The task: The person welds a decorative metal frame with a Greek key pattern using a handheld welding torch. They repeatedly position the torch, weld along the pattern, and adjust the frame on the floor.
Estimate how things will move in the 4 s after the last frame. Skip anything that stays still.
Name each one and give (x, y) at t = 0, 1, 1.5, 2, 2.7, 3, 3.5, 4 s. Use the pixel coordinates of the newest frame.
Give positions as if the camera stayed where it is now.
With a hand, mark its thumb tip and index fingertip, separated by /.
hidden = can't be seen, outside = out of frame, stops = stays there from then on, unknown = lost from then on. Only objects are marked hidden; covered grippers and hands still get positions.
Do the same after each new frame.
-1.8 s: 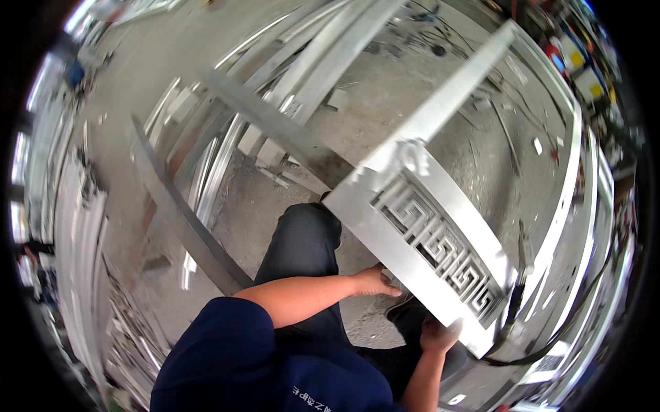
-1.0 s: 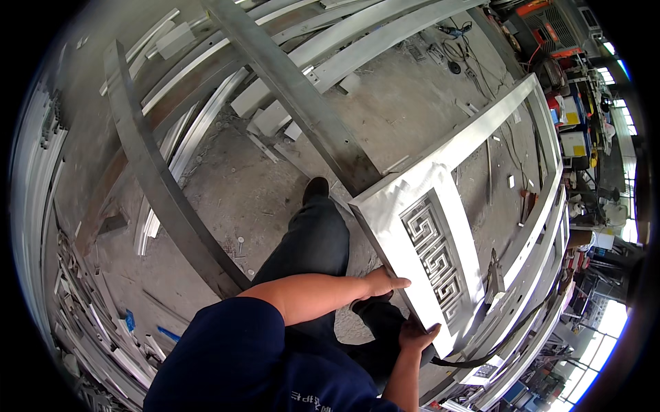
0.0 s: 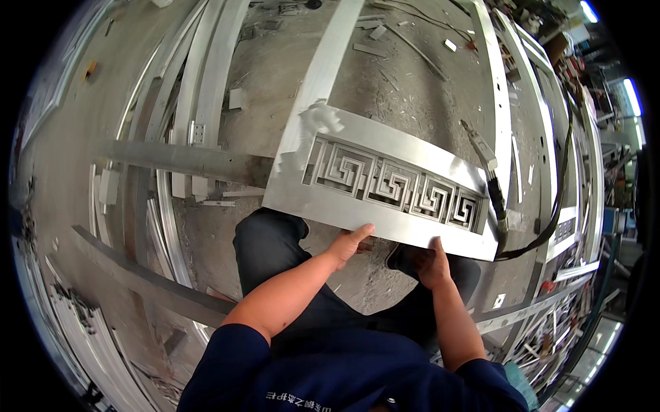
left hand: (375, 234)/(374, 237) (343, 184)/(348, 169) (343, 179)/(343, 175) (344, 176)/(346, 171) (364, 196)/(338, 168) (367, 195)/(345, 166) (366, 194)/(347, 168) (366, 194)/(351, 172)
right hand: (438, 238)/(416, 241) (389, 255)/(383, 260) (388, 256)/(382, 259) (388, 258)/(381, 259) (405, 261)/(405, 255) (433, 232)/(436, 226) (481, 183)/(496, 169) (485, 176)/(492, 167)

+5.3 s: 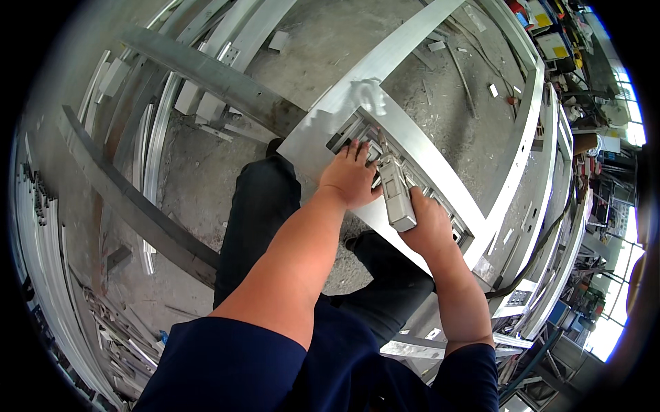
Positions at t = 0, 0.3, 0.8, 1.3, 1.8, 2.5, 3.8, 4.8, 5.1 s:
handheld welding torch: (397, 198) (394, 194) (394, 193) (399, 196) (404, 200) (409, 206) (398, 190) (404, 196) (407, 198)
right hand: (399, 219)/(410, 202) (396, 214)/(408, 202) (396, 210)/(407, 199) (400, 214)/(411, 204) (404, 216)/(415, 206) (410, 225)/(419, 213) (399, 208)/(411, 201) (404, 211)/(415, 204) (407, 214)/(417, 207)

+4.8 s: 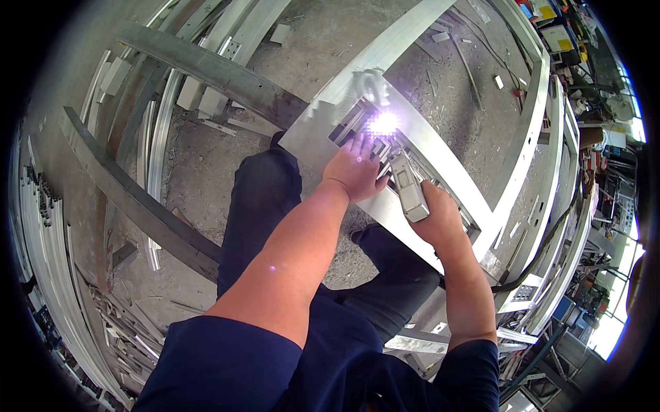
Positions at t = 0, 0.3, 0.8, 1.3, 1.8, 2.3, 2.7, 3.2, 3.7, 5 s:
handheld welding torch: (409, 188) (412, 190) (417, 200) (475, 270) (465, 305) (510, 205) (444, 147) (425, 145) (440, 144) (438, 150)
left hand: (382, 178)/(373, 155) (383, 177)/(372, 154) (381, 177)/(372, 155) (376, 174)/(367, 154) (373, 126)/(365, 96) (388, 62)/(350, 50) (391, 61)/(352, 49) (391, 62)/(352, 49) (391, 62)/(355, 49) (320, 158)/(332, 141)
right hand: (409, 204)/(421, 196) (413, 207)/(422, 199) (416, 217)/(427, 209) (452, 284)/(457, 278) (447, 311)/(452, 304) (506, 223)/(491, 213) (441, 157)/(426, 159) (424, 157)/(409, 157) (434, 154)/(421, 152) (431, 165)/(419, 156)

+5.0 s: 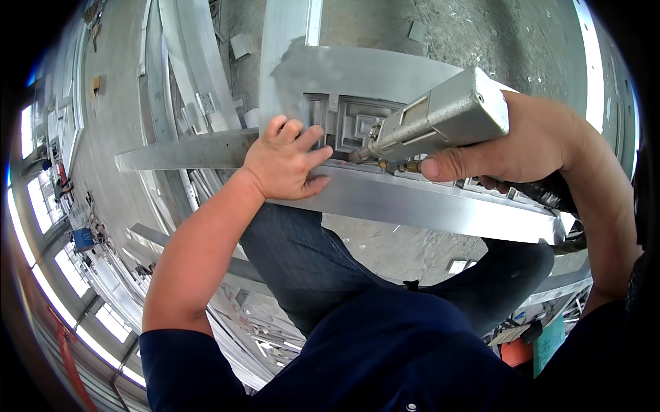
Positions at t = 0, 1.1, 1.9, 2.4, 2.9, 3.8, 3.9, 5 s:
handheld welding torch: (441, 122) (426, 129) (439, 131) (476, 136) (538, 272) (392, 217) (388, 214) (364, 175)
left hand: (322, 180)/(325, 153) (325, 181)/(324, 151) (326, 181)/(324, 149) (322, 180)/(325, 149) (320, 130)/(279, 80) (334, 115)/(270, 94) (334, 116)/(271, 94) (329, 115)/(268, 96)
right hand: (422, 181)/(421, 139) (411, 184)/(412, 144) (426, 187)/(422, 151) (459, 192)/(464, 152) (532, 308)/(522, 266) (429, 261)/(433, 209) (424, 257)/(430, 208) (393, 216)/(408, 170)

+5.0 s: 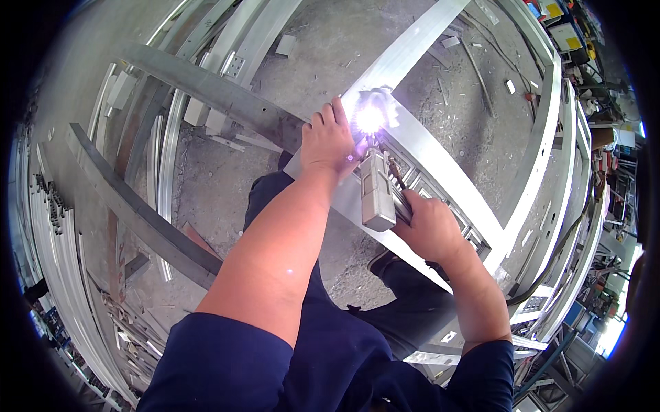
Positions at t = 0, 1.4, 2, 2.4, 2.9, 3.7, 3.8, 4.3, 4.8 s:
handheld welding torch: (377, 191) (423, 267) (387, 322) (390, 319) (387, 317) stops
left hand: (359, 142)/(331, 100) (357, 135)/(328, 99) (345, 137)/(318, 98) (311, 166)/(282, 130) (305, 170)/(286, 138) stops
right hand: (390, 224)/(406, 200) (430, 300)/(442, 271) (374, 342)/(393, 335) (375, 338)/(390, 336) stops

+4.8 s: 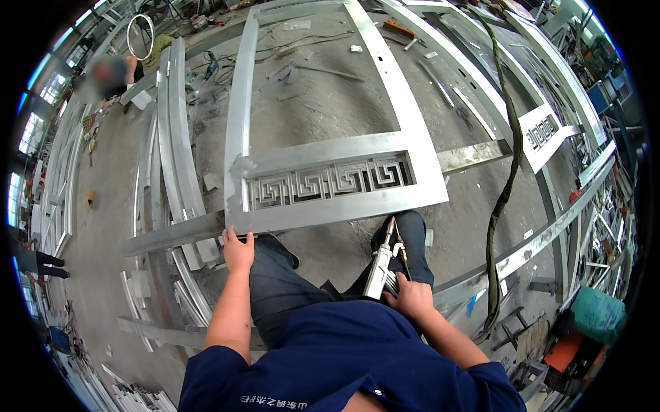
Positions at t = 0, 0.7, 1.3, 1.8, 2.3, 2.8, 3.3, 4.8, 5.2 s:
left hand: (249, 234)/(229, 227) (252, 234)/(232, 227) (252, 234)/(232, 227) (250, 234)/(230, 227) (247, 234)/(228, 226) (243, 233)/(226, 225) (243, 232)/(226, 225) (291, 232)/(298, 239) (294, 235)/(297, 240)
right hand: (385, 295)/(400, 284) (384, 295)/(400, 284) (384, 295)/(401, 282) (383, 296)/(399, 285) (381, 295)/(397, 286) (379, 296)/(393, 285) (379, 295)/(393, 285) (388, 295)/(402, 276) (399, 297)/(413, 287)

